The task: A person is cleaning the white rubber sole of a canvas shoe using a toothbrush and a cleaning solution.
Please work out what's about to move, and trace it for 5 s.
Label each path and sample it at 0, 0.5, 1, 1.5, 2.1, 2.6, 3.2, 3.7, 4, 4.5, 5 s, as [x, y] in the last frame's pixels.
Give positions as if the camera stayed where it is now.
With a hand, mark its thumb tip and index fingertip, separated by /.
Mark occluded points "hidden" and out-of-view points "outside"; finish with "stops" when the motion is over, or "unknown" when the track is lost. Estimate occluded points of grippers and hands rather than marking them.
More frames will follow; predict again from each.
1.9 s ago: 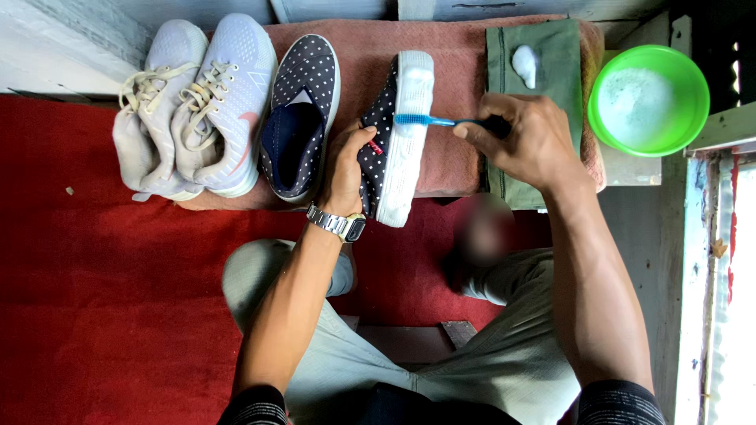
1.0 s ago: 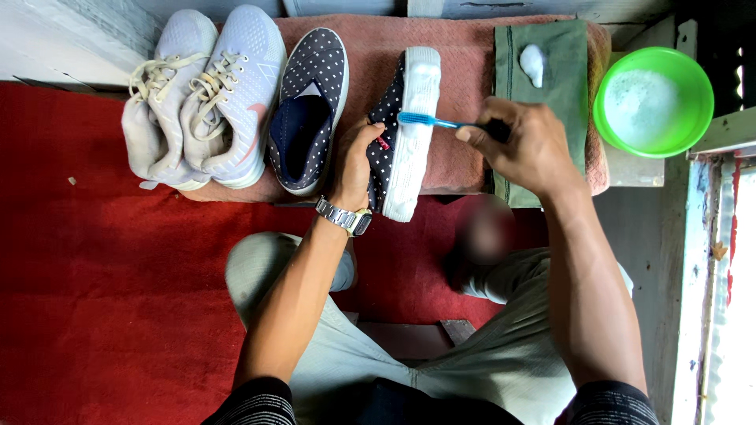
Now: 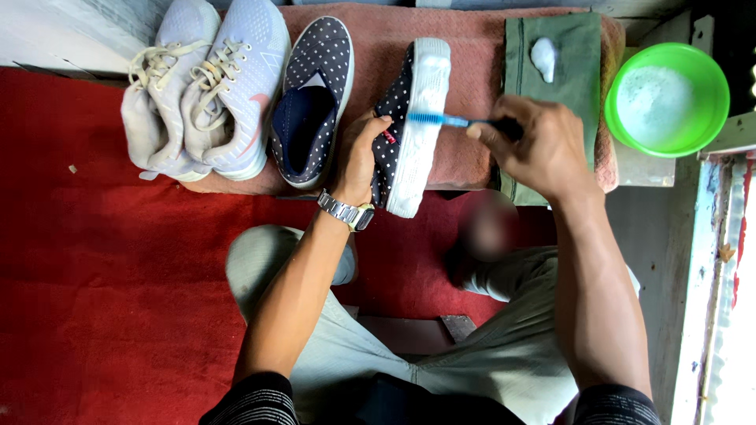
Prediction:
blue toothbrush: [467, 123] [463, 137] [466, 130] [472, 124] [471, 124] [461, 138] [465, 140] [474, 128] [475, 121] [471, 127] [463, 152]
left hand: [390, 115]/[390, 128] [393, 112]/[388, 126] [392, 116]/[393, 127] [405, 109]/[409, 118] [384, 107]/[390, 104] [388, 106]/[391, 103] [392, 101]/[389, 127] [378, 100]/[388, 129] [380, 102]/[387, 114] [383, 104]/[384, 133] [387, 98]/[384, 134]
right hand: [477, 131]/[496, 130] [474, 148]/[493, 144] [478, 142]/[495, 140] [482, 134]/[502, 134] [480, 135]/[498, 131] [469, 146]/[487, 147] [474, 152]/[492, 154] [485, 139]/[501, 136] [485, 134]/[503, 135] [484, 138]/[501, 136] [471, 158]/[486, 159]

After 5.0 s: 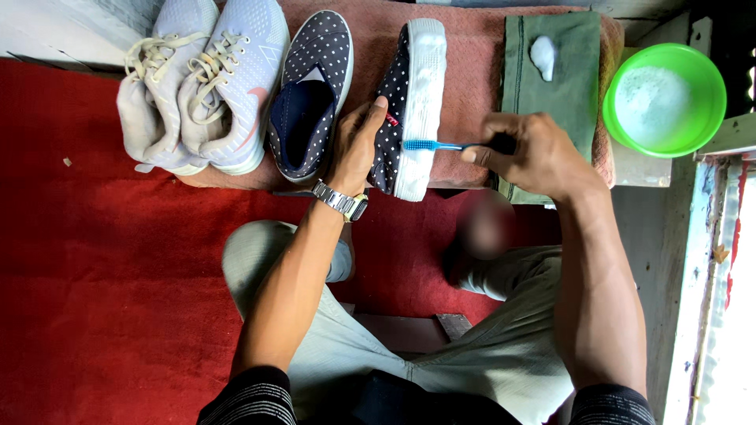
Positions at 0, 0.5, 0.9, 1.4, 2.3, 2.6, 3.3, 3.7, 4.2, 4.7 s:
blue toothbrush: [461, 148] [464, 138] [459, 157] [467, 142] [464, 158] [462, 155] [470, 145] [460, 159] [469, 150] [458, 170]
right hand: [469, 154]/[484, 156] [472, 145]/[487, 144] [474, 168]/[477, 164] [480, 150]/[483, 149] [483, 167]/[471, 159] [481, 169]/[468, 157] [488, 152]/[481, 147] [481, 172]/[469, 164] [488, 159]/[479, 152] [472, 172]/[464, 162]

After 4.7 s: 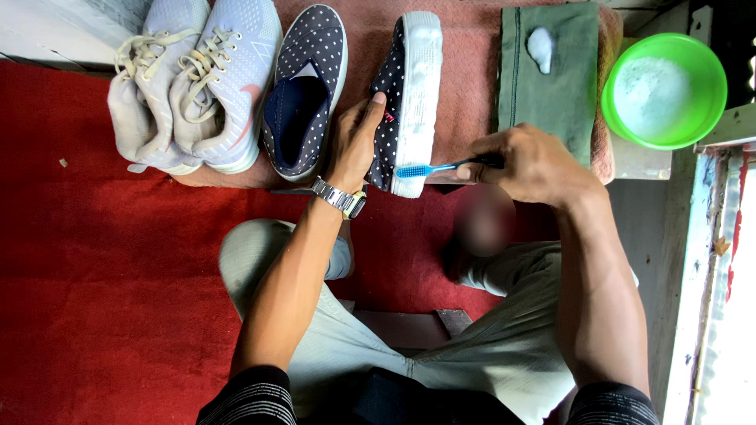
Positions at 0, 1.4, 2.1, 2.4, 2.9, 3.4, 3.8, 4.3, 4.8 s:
blue toothbrush: [454, 165] [457, 163] [455, 165] [451, 169] [470, 155] [458, 167] [450, 180] [454, 171] [467, 165]
right hand: [468, 167]/[459, 158] [479, 176]/[465, 160] [473, 175]/[464, 165] [475, 179]/[460, 171] [489, 162]/[484, 162] [476, 175]/[469, 170] [461, 187]/[472, 183] [473, 175]/[471, 173] [488, 171]/[488, 168]

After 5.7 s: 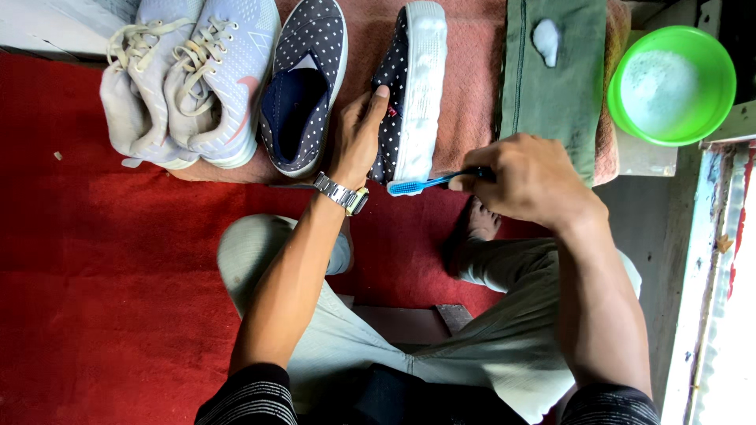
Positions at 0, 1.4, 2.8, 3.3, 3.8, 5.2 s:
blue toothbrush: [445, 178] [461, 162] [456, 167] [474, 148] [457, 154] [462, 135]
right hand: [463, 184]/[467, 181] [482, 168]/[473, 163] [476, 174]/[476, 176] [496, 157]/[500, 159] [475, 164]/[479, 164] [479, 145]/[475, 144]

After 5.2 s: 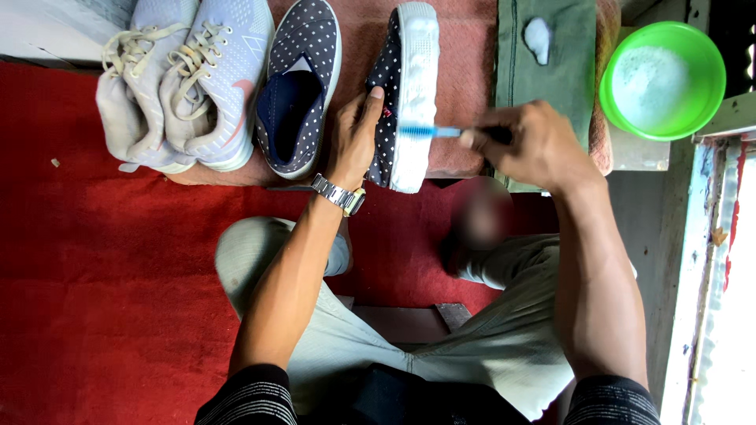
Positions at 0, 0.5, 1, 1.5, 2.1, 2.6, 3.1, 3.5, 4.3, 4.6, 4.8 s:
blue toothbrush: [457, 132] [458, 153] [463, 136] [456, 181] [450, 185] [463, 161] [448, 183] [460, 161] [462, 151] [482, 99] [473, 107]
right hand: [474, 142]/[470, 141] [481, 162]/[465, 155] [483, 147]/[475, 138] [476, 181]/[466, 182] [486, 187]/[455, 180] [487, 165]/[469, 172] [472, 183]/[453, 190] [486, 160]/[470, 160] [487, 152]/[472, 150] [495, 109]/[494, 138] [492, 124]/[476, 131]

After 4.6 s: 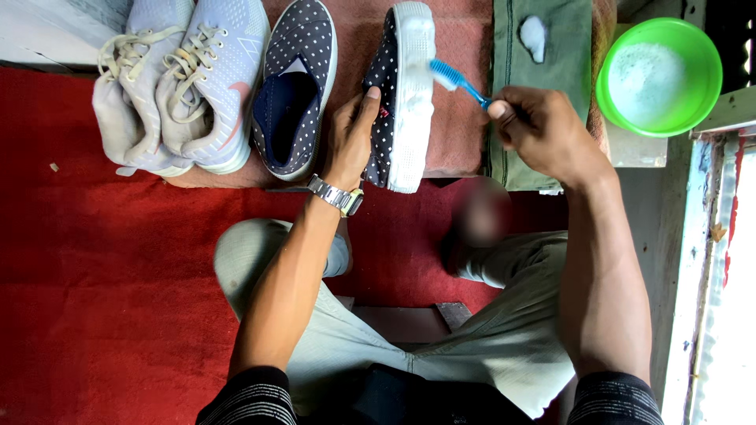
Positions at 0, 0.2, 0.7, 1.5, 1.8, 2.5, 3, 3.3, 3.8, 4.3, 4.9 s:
navy polka-dot canvas shoe: [398, 98] [399, 95] [399, 97] [400, 96] [400, 97] [399, 96] [399, 96] [399, 97] [398, 97] [398, 96] [394, 119]
blue toothbrush: [478, 98] [470, 105] [463, 125] [453, 172] [453, 157] [447, 195] [444, 194] [447, 165] [455, 132] [460, 127] [474, 105]
left hand: [376, 85]/[382, 115] [374, 85]/[379, 113] [376, 86]/[381, 114] [377, 86]/[382, 115] [376, 84]/[381, 113] [374, 88]/[381, 114] [376, 84]/[382, 113] [378, 82]/[383, 110] [374, 87]/[383, 110] [379, 83]/[384, 102] [372, 106]/[379, 106]
right hand: [491, 107]/[491, 136] [488, 123]/[473, 130] [499, 136]/[470, 126] [482, 168]/[456, 166] [480, 159]/[461, 166] [460, 202]/[455, 205] [456, 206]/[455, 209] [467, 174]/[461, 180] [474, 139]/[470, 147] [479, 133]/[470, 134] [489, 112]/[483, 113]

